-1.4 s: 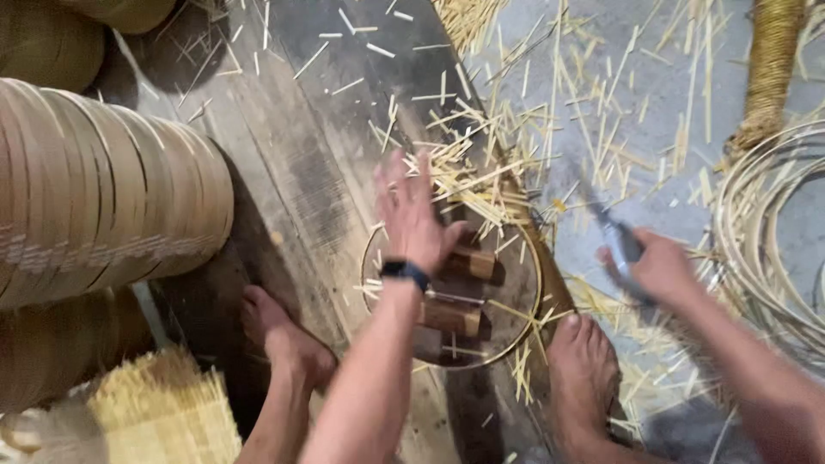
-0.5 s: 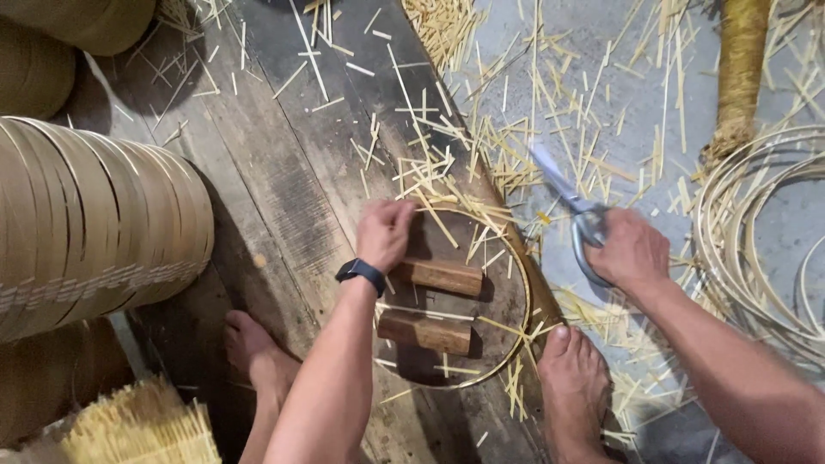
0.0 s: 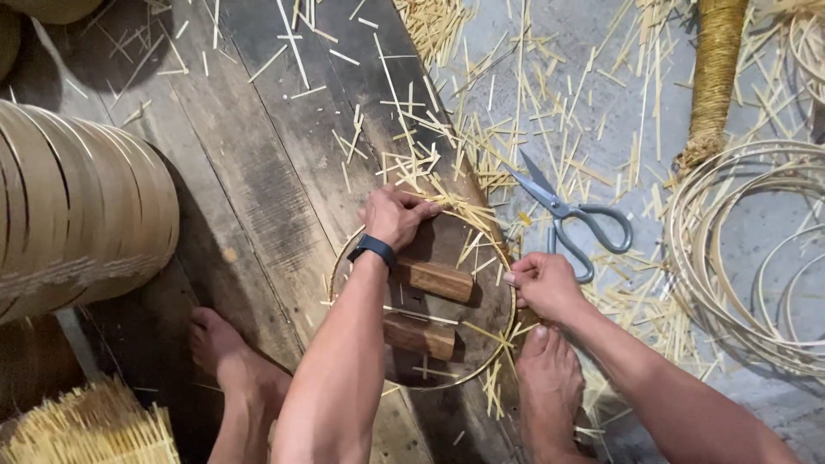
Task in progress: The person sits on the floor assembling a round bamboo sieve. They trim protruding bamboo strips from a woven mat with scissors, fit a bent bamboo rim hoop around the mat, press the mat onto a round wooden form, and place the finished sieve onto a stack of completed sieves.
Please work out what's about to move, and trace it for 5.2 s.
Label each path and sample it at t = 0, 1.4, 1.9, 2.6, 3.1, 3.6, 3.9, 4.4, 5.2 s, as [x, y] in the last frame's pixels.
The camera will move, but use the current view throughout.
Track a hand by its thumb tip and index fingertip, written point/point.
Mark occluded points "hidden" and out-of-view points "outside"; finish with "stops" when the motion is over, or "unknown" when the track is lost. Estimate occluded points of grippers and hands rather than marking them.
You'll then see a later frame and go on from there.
round wooden form with two handles: [429, 296] [413, 294] [415, 268] [425, 288] [462, 290] [481, 286] [445, 266] stops
round woven bamboo sieve: [425, 296] [409, 301] [411, 279] [386, 338] [403, 344] [313, 277] [403, 308] [437, 360] outside
left hand: [438, 206]/[420, 202] [341, 337]/[338, 334] [423, 352]/[413, 355] [379, 404]/[335, 354] [354, 340]/[308, 288] [168, 305]/[192, 305] [287, 285]/[299, 284] [496, 359]/[481, 317] [178, 339]/[170, 349]
right hand: [507, 275]/[512, 276] [499, 285]/[506, 276] [504, 274]/[513, 268] [404, 301]/[439, 261] [532, 298]/[508, 277] [563, 304]/[515, 297] [552, 309]/[539, 297] [528, 344]/[525, 335] [523, 331]/[528, 328]

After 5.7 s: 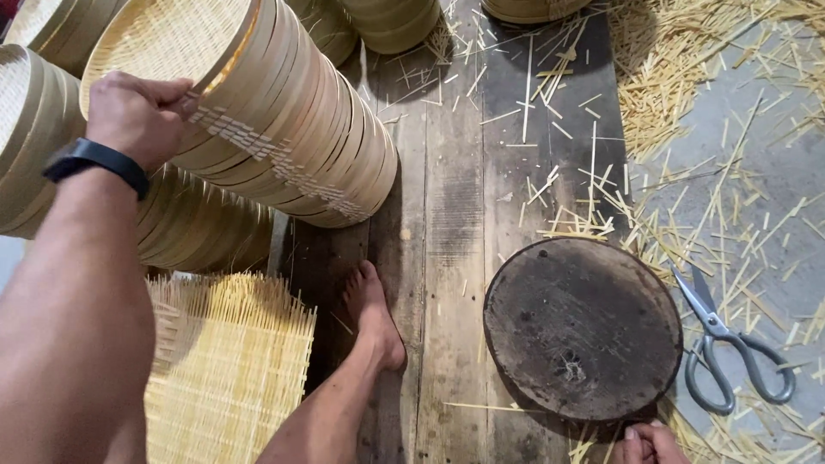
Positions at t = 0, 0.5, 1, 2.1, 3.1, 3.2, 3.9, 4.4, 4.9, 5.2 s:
round woven bamboo sieve: [174, 45] [176, 70] [176, 70] [176, 70] [176, 70] [176, 70] [176, 70] [176, 70] [176, 70] hidden
square woven bamboo mat: [226, 374] [226, 374] [208, 391] [566, 324] [554, 311] [566, 303] stops
bamboo rim hoop: hidden hidden hidden hidden hidden outside outside [649, 280] [636, 377] [630, 377]
left hand: [363, 265]/[352, 279] [365, 261]/[352, 272] [387, 298]/[363, 293] [522, 405]/[501, 397] [467, 306]/[428, 278] [475, 298]/[429, 268] [698, 265]/[657, 187] [472, 273]/[502, 271] [488, 282]/[499, 320] [499, 289]/[491, 320]
right hand: [635, 431]/[638, 435] [630, 429]/[637, 428] [635, 403]/[645, 399] [676, 355]/[669, 344] outside outside outside outside [816, 276]/[758, 290] [725, 274]/[752, 312]

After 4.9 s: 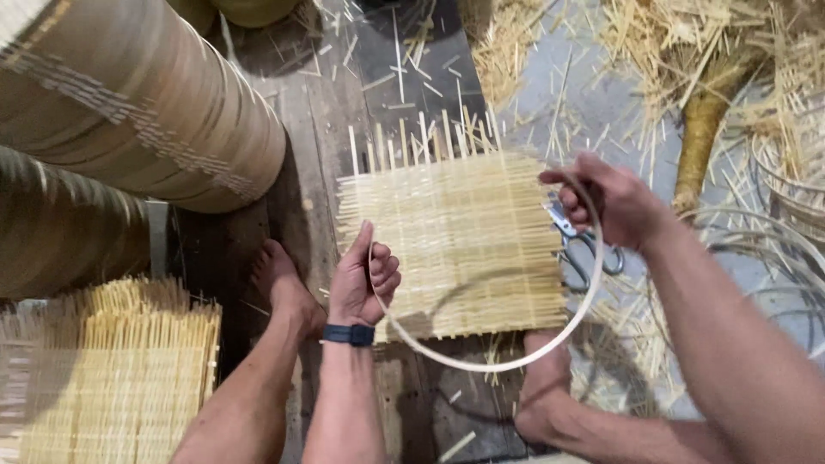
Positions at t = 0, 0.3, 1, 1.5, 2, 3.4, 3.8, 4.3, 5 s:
bamboo rim hoop: [485, 264] [485, 269] [462, 242] [437, 237] [437, 242] [441, 246] [459, 238] [450, 234] [454, 245]
left hand: [359, 220]/[373, 250] [372, 227]/[369, 254] [349, 242]/[363, 258] [333, 242]/[347, 250] [361, 263]/[355, 257] [366, 269]/[362, 264] [437, 174]/[428, 153] [428, 168]/[429, 168] [434, 161]/[432, 172]
right hand: [575, 153]/[550, 175] [531, 172]/[553, 197] [559, 185]/[549, 214] [533, 209]/[512, 220] [512, 223]/[517, 214] [517, 229]/[522, 224] [433, 324]/[425, 277] [450, 191]/[448, 181] [450, 175]/[449, 176]

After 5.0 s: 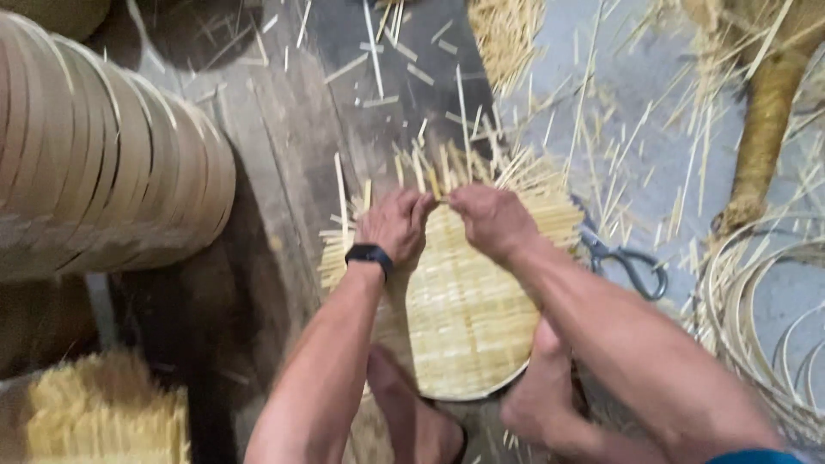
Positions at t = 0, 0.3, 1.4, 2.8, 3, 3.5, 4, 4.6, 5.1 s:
blue-gray scissors: [602, 253] [602, 253] [602, 253] [602, 253] [602, 253] [595, 261] [609, 302] [517, 272] [550, 280]
square woven bamboo mat: [464, 290] [452, 282] [451, 304] [452, 291] [467, 310] [471, 303] [459, 313] [449, 312] [457, 311]
left hand: [433, 191]/[429, 195] [421, 193]/[417, 207] [363, 258]/[366, 263] [306, 326]/[332, 311] [303, 300]/[320, 297] [479, 266]/[401, 286] [490, 301]/[397, 271] [485, 306]/[403, 259] [491, 299]/[409, 263]
right hand: [454, 203]/[452, 202] [455, 193]/[456, 188] [361, 232]/[401, 233] [562, 267]/[559, 266] [585, 252]/[559, 259] [595, 282]/[624, 250] [589, 331]/[610, 334] [512, 288]/[527, 301] [549, 304]/[581, 289]

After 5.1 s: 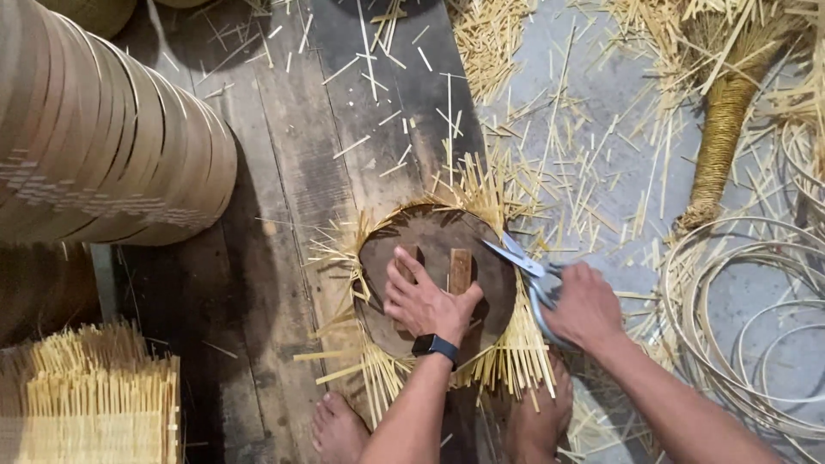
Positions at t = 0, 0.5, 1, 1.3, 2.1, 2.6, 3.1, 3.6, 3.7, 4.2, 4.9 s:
blue-gray scissors: [535, 271] [523, 239] [545, 246] [535, 241] [517, 241] [508, 231] [522, 233] [504, 237] [508, 236] [515, 238] [501, 239]
round wooden form with two handles: [438, 284] [438, 284] [442, 289] [440, 292] [446, 303] [444, 306] [436, 304] [439, 301] [436, 301] [433, 304] [441, 307]
bamboo rim hoop: [438, 286] [442, 284] [448, 289] [446, 294] [452, 304] [450, 304] [442, 303] [445, 300] [442, 300] [440, 302] [447, 305]
left hand: [474, 286]/[395, 248] [475, 291]/[400, 242] [468, 325]/[435, 236] [467, 316]/[441, 236] [490, 296]/[465, 269] [470, 272]/[410, 253] [479, 314]/[439, 253] [466, 339]/[471, 265] [464, 339]/[474, 272] [460, 284]/[428, 254] [492, 312]/[468, 276]
right hand: [534, 295]/[567, 281] [543, 258]/[555, 246] [561, 261]/[575, 251] [561, 252]/[567, 242] [547, 254]/[557, 244] [552, 241]/[550, 224] [538, 238]/[552, 246] [539, 253]/[549, 244] [554, 256]/[555, 244] [550, 245]/[546, 245] [544, 248]/[543, 243]

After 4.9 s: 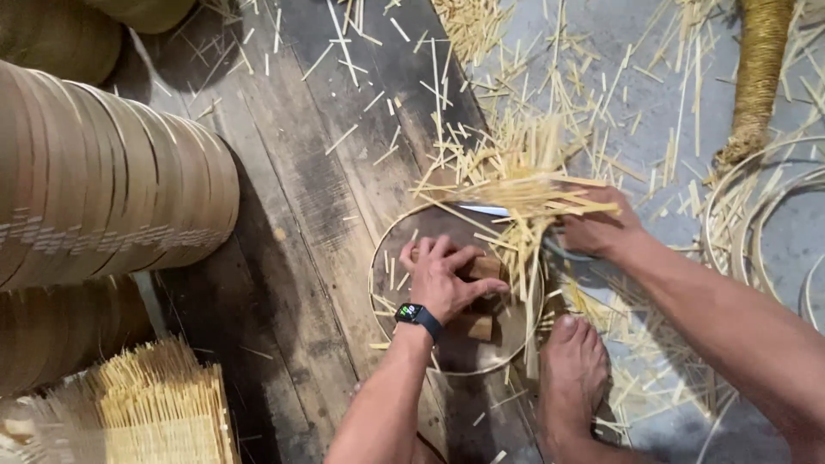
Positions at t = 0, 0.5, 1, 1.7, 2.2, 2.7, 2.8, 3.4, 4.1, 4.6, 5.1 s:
blue-gray scissors: [509, 213] [515, 217] [571, 187] [632, 147] [613, 195] stops
round wooden form with two handles: [456, 289] [453, 293] [458, 296] [459, 305] [459, 305] [459, 305] [459, 305] [459, 305] [451, 271] [414, 264] [478, 267]
square woven bamboo mat: [456, 289] [454, 293] [458, 295] [464, 305] [464, 304] [464, 302] [457, 302] [455, 304] [451, 274] [415, 269] [473, 228]
bamboo rim hoop: [456, 289] [454, 293] [458, 295] [464, 305] [464, 304] [464, 302] [457, 302] [455, 304] [451, 274] [415, 269] [485, 231]
left hand: [504, 292]/[477, 256] [508, 322]/[484, 280] [504, 322]/[492, 291] [487, 254]/[482, 243] [480, 224]/[473, 220] [382, 251]/[383, 265] [377, 271]/[377, 271] [390, 352]/[392, 361] [453, 346]/[454, 342] [400, 345]/[356, 321] [428, 284]/[414, 240]
right hand: [561, 216]/[560, 209] [555, 221]/[553, 213] [580, 222]/[603, 226] [645, 173]/[663, 170] [535, 281]/[541, 279] [561, 298]/[557, 292] [621, 232]/[615, 225] [535, 312]/[544, 309] [535, 292]/[538, 287] [507, 283]/[514, 243] [464, 277]/[463, 252]

